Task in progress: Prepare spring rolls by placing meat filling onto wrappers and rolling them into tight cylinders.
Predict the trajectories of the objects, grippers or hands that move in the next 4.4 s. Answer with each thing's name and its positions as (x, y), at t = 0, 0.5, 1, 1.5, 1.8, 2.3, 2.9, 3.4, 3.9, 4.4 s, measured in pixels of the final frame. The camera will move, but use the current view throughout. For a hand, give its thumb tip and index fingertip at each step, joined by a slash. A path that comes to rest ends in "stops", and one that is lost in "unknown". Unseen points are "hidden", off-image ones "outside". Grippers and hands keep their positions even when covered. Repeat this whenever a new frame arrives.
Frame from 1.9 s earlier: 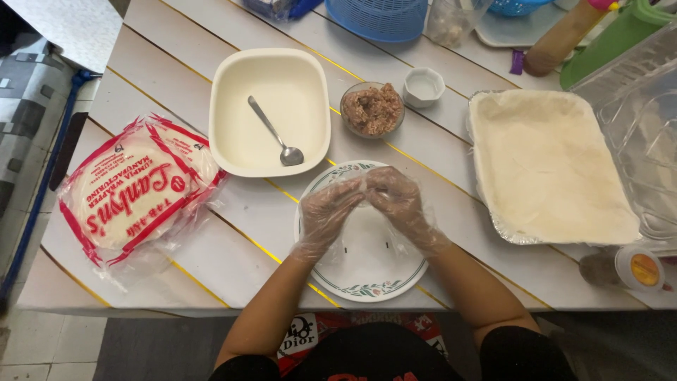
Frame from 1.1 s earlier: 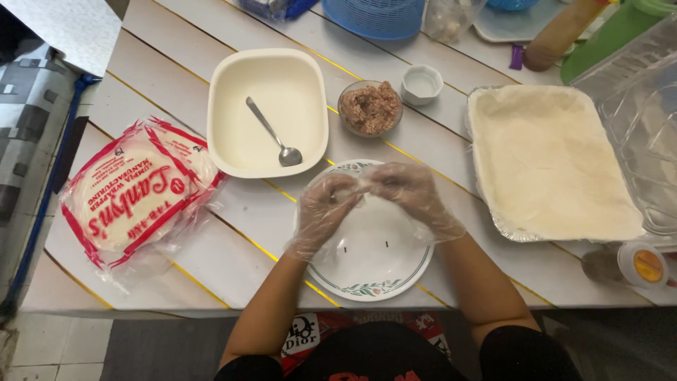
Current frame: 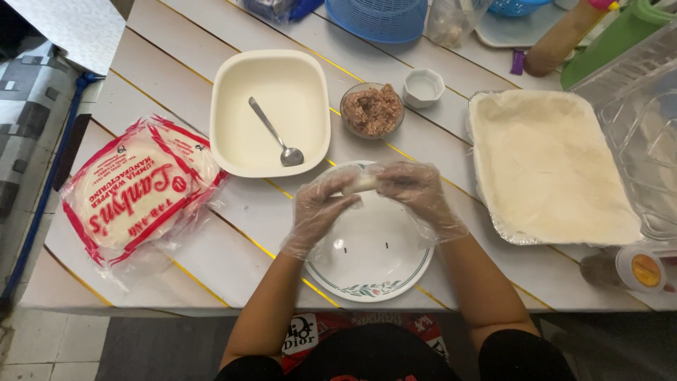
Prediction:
rolled spring roll: (362, 183) (359, 190) (371, 151) (306, 75) (278, 70) (284, 81) stops
metal spoon: (275, 135) (275, 135) (275, 135) (275, 135) (275, 135) (275, 135) (265, 111) (274, 24) (342, 135) (519, 172)
left hand: (360, 197)/(352, 176) (364, 197)/(357, 180) (278, 141)/(268, 127) (236, 133)/(218, 121) (245, 131)/(232, 118) (247, 133)/(236, 119) (252, 134)/(242, 119) (248, 128)/(238, 115) (255, 129)/(243, 111) (246, 154)/(229, 137)
right hand: (370, 191)/(373, 177) (367, 198)/(367, 180) (374, 156)/(382, 141) (311, 77)/(315, 61) (280, 70)/(283, 57) (289, 65)/(278, 54) (280, 116)/(282, 117) (277, 45)/(276, 44) (333, 132)/(358, 142) (514, 175)/(525, 181)

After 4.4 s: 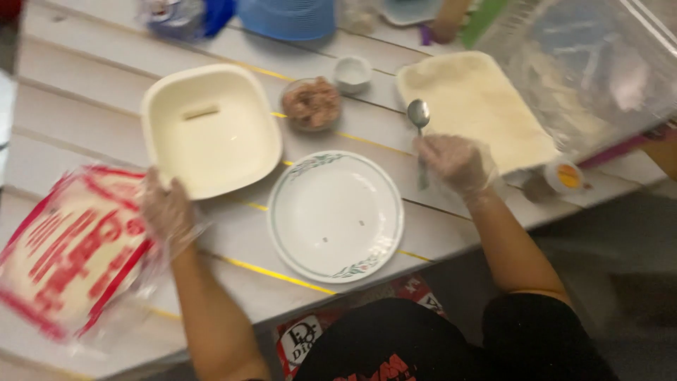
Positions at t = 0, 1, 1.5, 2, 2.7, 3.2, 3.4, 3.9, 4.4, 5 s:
metal spoon: (421, 142) (402, 189) stops
thin spring roll wrapper: hidden hidden hidden (484, 118) (485, 118) (483, 121) (480, 113) (463, 102) (371, 186) (325, 202)
left hand: (174, 179)/(152, 167) (169, 183)/(173, 177) (174, 170)/(166, 161) (173, 171)/(155, 156) (177, 169)/(150, 153) (176, 170)/(150, 158) (177, 171)/(151, 158) (161, 169)/(128, 154) (353, 186)/(342, 165) (291, 225)/(294, 223)
right hand: (415, 145)/(425, 148) (439, 196)/(423, 188) (453, 120)/(457, 127) (478, 108)/(472, 112) (463, 110)/(468, 122) (489, 99)/(486, 95) (499, 71)/(498, 76) (489, 49)/(477, 51) (391, 163)/(375, 142) (361, 207)/(359, 209)

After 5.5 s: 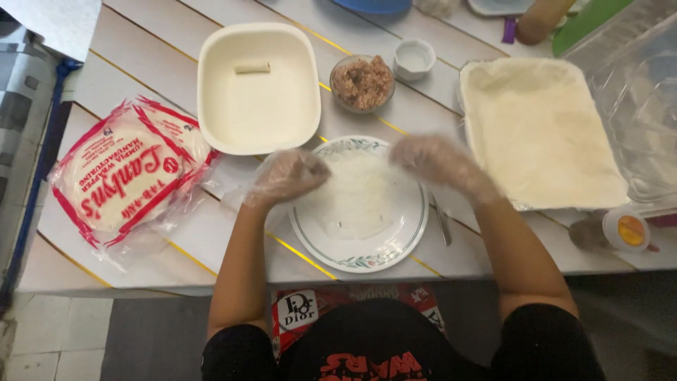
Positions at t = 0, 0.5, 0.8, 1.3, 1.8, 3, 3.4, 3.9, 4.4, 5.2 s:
left hand: (328, 175)/(319, 170) (313, 133)/(310, 133) (313, 135)/(306, 139) (312, 142)/(305, 143) (310, 150)/(303, 138) (302, 140)/(299, 137) (303, 144)/(299, 139) (303, 144)/(298, 141) (305, 141)/(298, 141) (303, 133)/(296, 135)
right hand: (398, 163)/(390, 159) (345, 64)/(346, 57) (365, 62)/(358, 58) (362, 84)/(370, 68) (365, 79)/(367, 72) (379, 64)/(375, 53) (384, 64)/(381, 63) (383, 64)/(379, 62) (387, 63)/(382, 57) (389, 65)/(394, 64)

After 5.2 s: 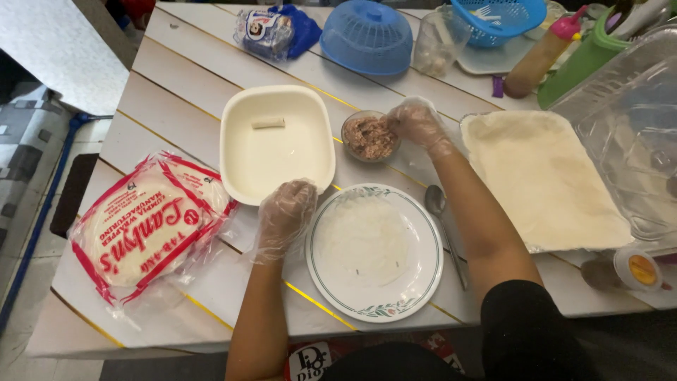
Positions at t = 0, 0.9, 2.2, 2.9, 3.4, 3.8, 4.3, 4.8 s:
small portion of meat filling: hidden hidden (351, 265) (368, 260) (362, 263) (367, 248) stops
left hand: (312, 191)/(306, 193) (313, 190)/(308, 196) (323, 197)/(318, 203) (368, 261)/(361, 255) (366, 263)/(365, 257) (359, 247)/(356, 229) (319, 193)/(326, 181) (315, 191)/(323, 184)
right hand: (390, 123)/(394, 122) (392, 120)/(394, 121) (356, 271)/(346, 264) (376, 265)/(372, 255) (368, 268)/(368, 260) (397, 220)/(392, 212) (384, 121)/(379, 115) (393, 115)/(391, 117)

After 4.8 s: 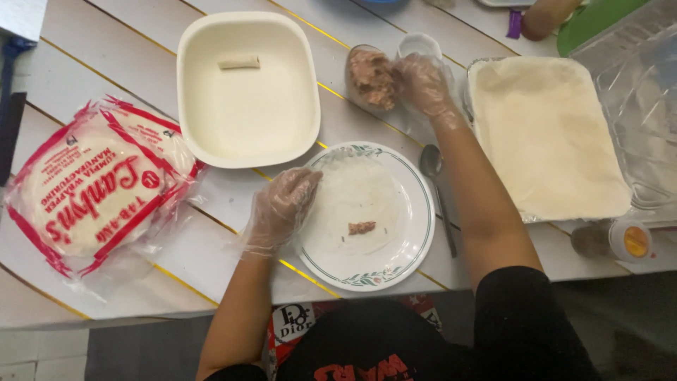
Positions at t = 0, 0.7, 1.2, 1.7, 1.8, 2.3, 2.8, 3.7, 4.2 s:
left hand: (306, 181)/(316, 175) (306, 184)/(315, 176) (306, 186)/(313, 183) (302, 185)/(311, 180) (301, 187)/(310, 180) (297, 187)/(309, 180) (306, 183)/(304, 182) stops
right hand: (402, 74)/(399, 76) (403, 78)/(390, 82) (382, 74)/(369, 71) (392, 63)/(380, 69) (396, 82)/(380, 82) (398, 74)/(385, 78) (381, 95)/(373, 83) (385, 91)/(391, 91) (385, 112)/(391, 98)

